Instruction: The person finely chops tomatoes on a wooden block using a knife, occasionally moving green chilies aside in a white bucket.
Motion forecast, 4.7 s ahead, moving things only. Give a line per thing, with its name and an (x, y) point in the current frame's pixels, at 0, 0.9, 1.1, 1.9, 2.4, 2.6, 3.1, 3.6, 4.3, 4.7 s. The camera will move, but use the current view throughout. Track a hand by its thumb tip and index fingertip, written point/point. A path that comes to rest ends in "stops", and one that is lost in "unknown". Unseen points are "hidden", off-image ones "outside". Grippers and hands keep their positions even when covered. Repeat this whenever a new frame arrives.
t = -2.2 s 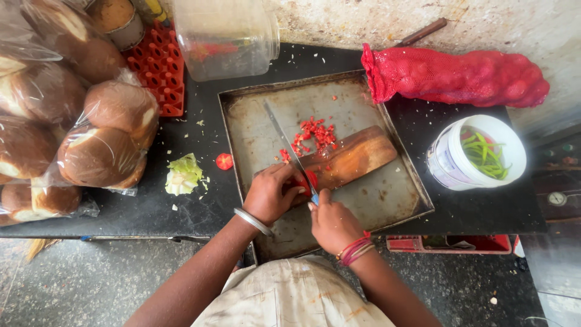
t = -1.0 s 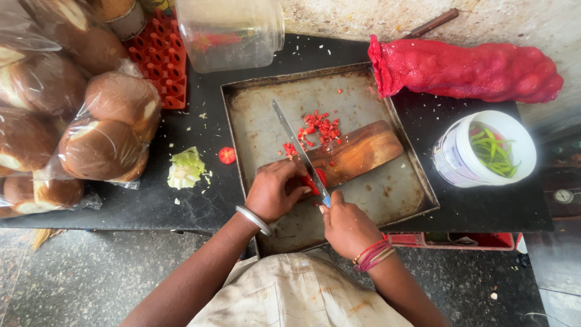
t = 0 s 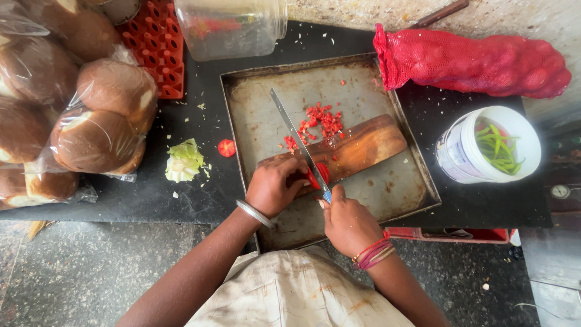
long knife with blue handle: (302, 145) (300, 147) (298, 147) (305, 123) (302, 146) (306, 135) (302, 145) (300, 143) (361, 136) (362, 143)
cut tomato, sliced and diced: (315, 175) (315, 175) (315, 174) (316, 173) (321, 172) (320, 173) (322, 172) (324, 171) (325, 171) (325, 166)
left hand: (308, 183)/(303, 171) (304, 181)/(299, 169) (303, 183)/(299, 170) (306, 178)/(300, 167) (306, 178)/(302, 168) (306, 179)/(303, 167) (308, 178)/(304, 169) (306, 177)/(303, 171) (320, 175)/(305, 152) (327, 174)/(321, 132)
right hand: (325, 204)/(340, 201) (321, 202)/(333, 196) (317, 197)/(330, 195) (326, 189)/(339, 187) (324, 198)/(336, 191) (328, 193)/(342, 190) (323, 197)/(337, 191) (322, 197)/(335, 194) (372, 199)/(380, 202) (387, 202)/(395, 203)

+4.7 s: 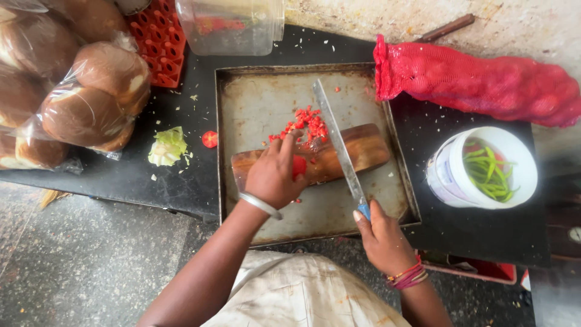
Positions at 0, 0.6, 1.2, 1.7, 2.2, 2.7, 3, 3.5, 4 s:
long knife with blue handle: (341, 150) (319, 151) (313, 169) (296, 142) (300, 149) (289, 144) (299, 137) (305, 169) (299, 138)
left hand: (299, 175)/(297, 132) (302, 181)/(299, 141) (296, 175)/(297, 164) (295, 174)/(294, 155) (293, 173)/(291, 164) (294, 175)/(290, 163) (291, 176)/(289, 165) stops
right hand: (356, 212)/(367, 215) (343, 207)/(355, 204) (340, 226)/(352, 223) (316, 193)/(327, 192) (320, 203)/(332, 202) (307, 193)/(320, 194) (319, 193)/(331, 195) (329, 220)/(344, 220) (315, 195)/(327, 195)

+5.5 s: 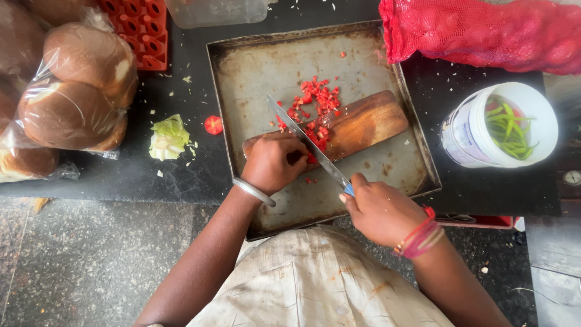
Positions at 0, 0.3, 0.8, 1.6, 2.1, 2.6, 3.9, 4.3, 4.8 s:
long knife with blue handle: (311, 146) (291, 126) (298, 131) (292, 126) (300, 108) (295, 117) (291, 143) (312, 141) (327, 79)
cut tomato, sliced and diced: (313, 145) (315, 145) (317, 141) (314, 141) (316, 144) (314, 140) (310, 138) (314, 109) (315, 102)
left hand: (302, 160)/(303, 152) (303, 160)/(301, 154) (298, 157)/(298, 149) (297, 157)/(297, 150) (297, 148)/(295, 140) (295, 143)/(292, 135) (285, 168)/(257, 108) (289, 151)/(257, 106) (288, 147)/(264, 108)
right hand: (345, 196)/(361, 195) (320, 180)/(333, 177) (324, 182)/(339, 180) (321, 179)/(335, 177) (327, 169)/(338, 170) (324, 169)/(338, 159) (330, 180)/(343, 174) (338, 174)/(346, 166) (363, 128)/(371, 121)

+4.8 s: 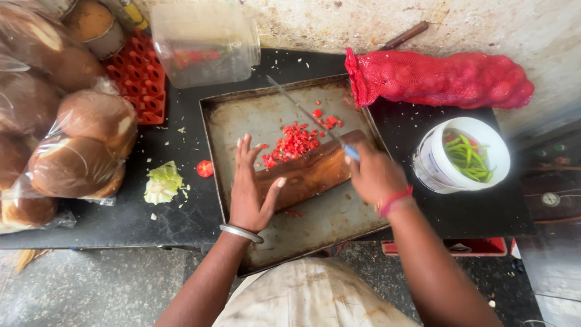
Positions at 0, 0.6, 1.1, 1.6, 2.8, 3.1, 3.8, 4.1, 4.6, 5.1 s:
long knife with blue handle: (313, 118) (326, 145) (383, 130) (393, 135) (290, 154) (288, 139) (281, 151) (278, 153) (279, 151) (291, 122)
tomato chunk: (331, 121) (330, 118) (330, 118) (335, 115) (302, 177) (304, 175) (303, 171) stops
left hand: (281, 178)/(259, 145) (288, 177)/(265, 146) (325, 121)/(325, 98) (334, 117)/(330, 90) (303, 183)/(293, 165) (302, 185)/(293, 160) (299, 186)/(289, 158) (298, 184)/(288, 158) (298, 184)/(288, 159) (292, 179)/(283, 154)
right hand: (349, 159)/(355, 152) (350, 196)/(357, 196) (389, 196)/(384, 195) (423, 187)/(421, 186) (326, 206)/(334, 196) (326, 193)/(336, 189) (321, 200)/(332, 194) (317, 199)/(326, 192) (318, 199)/(328, 193) (325, 191)/(336, 185)

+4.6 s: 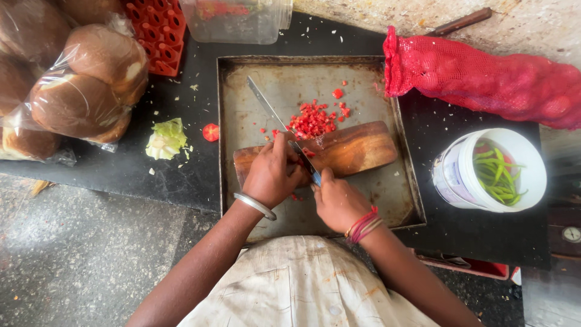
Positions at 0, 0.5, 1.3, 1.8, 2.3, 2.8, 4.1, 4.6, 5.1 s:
long knife with blue handle: (285, 131) (303, 104) (344, 117) (408, 127) (395, 132) (297, 134) (285, 141) (289, 148) (305, 112)
small round tomato piece: (338, 94) (338, 94) (338, 94) (336, 91) (318, 103) (298, 164) hidden hidden hidden
left hand: (297, 169)/(291, 141) (292, 162)/(287, 135) (307, 140)/(298, 108) (335, 94)/(350, 75) (313, 133)/(321, 100) (295, 176)/(288, 143) (289, 175)/(291, 145) (277, 161)/(276, 148) (281, 165)/(266, 137)
right hand: (315, 188)/(327, 184) (323, 181)/(336, 178) (352, 186)/(360, 189) (398, 191)/(396, 194) (392, 194)/(388, 199) (329, 188)/(338, 187) (314, 196)/(324, 190) (320, 206)/(330, 200) (339, 179)/(348, 173)

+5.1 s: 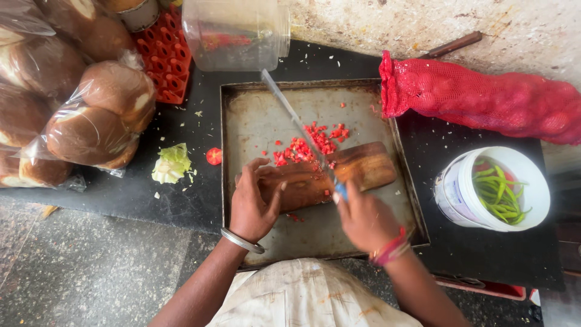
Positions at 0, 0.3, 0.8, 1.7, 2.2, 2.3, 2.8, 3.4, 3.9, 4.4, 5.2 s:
long knife with blue handle: (304, 134) (328, 165) (347, 162) (580, 168) (567, 184) (570, 182) (556, 192) (512, 149) (287, 134) (144, 155) (97, 187)
cut tomato, sliced and diced: (309, 147) (307, 147) (311, 140) (304, 136) stops
whole red tomato: hidden hidden hidden hidden hidden hidden (481, 174) (413, 144) (273, 169) (202, 171) (152, 172)
left hand: (281, 187)/(265, 160) (284, 189)/(267, 159) (289, 187)/(273, 158) (485, 168)/(492, 160) (481, 173)/(480, 169) (473, 174)/(476, 169) (486, 173)/(509, 160) (419, 158)/(406, 118) (255, 180)/(251, 154) (182, 182)/(178, 161) (134, 190)/(121, 168)
right hand: (338, 199)/(348, 193) (352, 206)/(359, 193) (365, 192)/(376, 193) (541, 254)/(519, 257) (547, 263)/(528, 268) (550, 264)/(532, 271) (540, 271)/(522, 277) (497, 235)/(486, 239) (355, 199)/(358, 199) (250, 196)/(254, 179) (216, 188)/(223, 163)

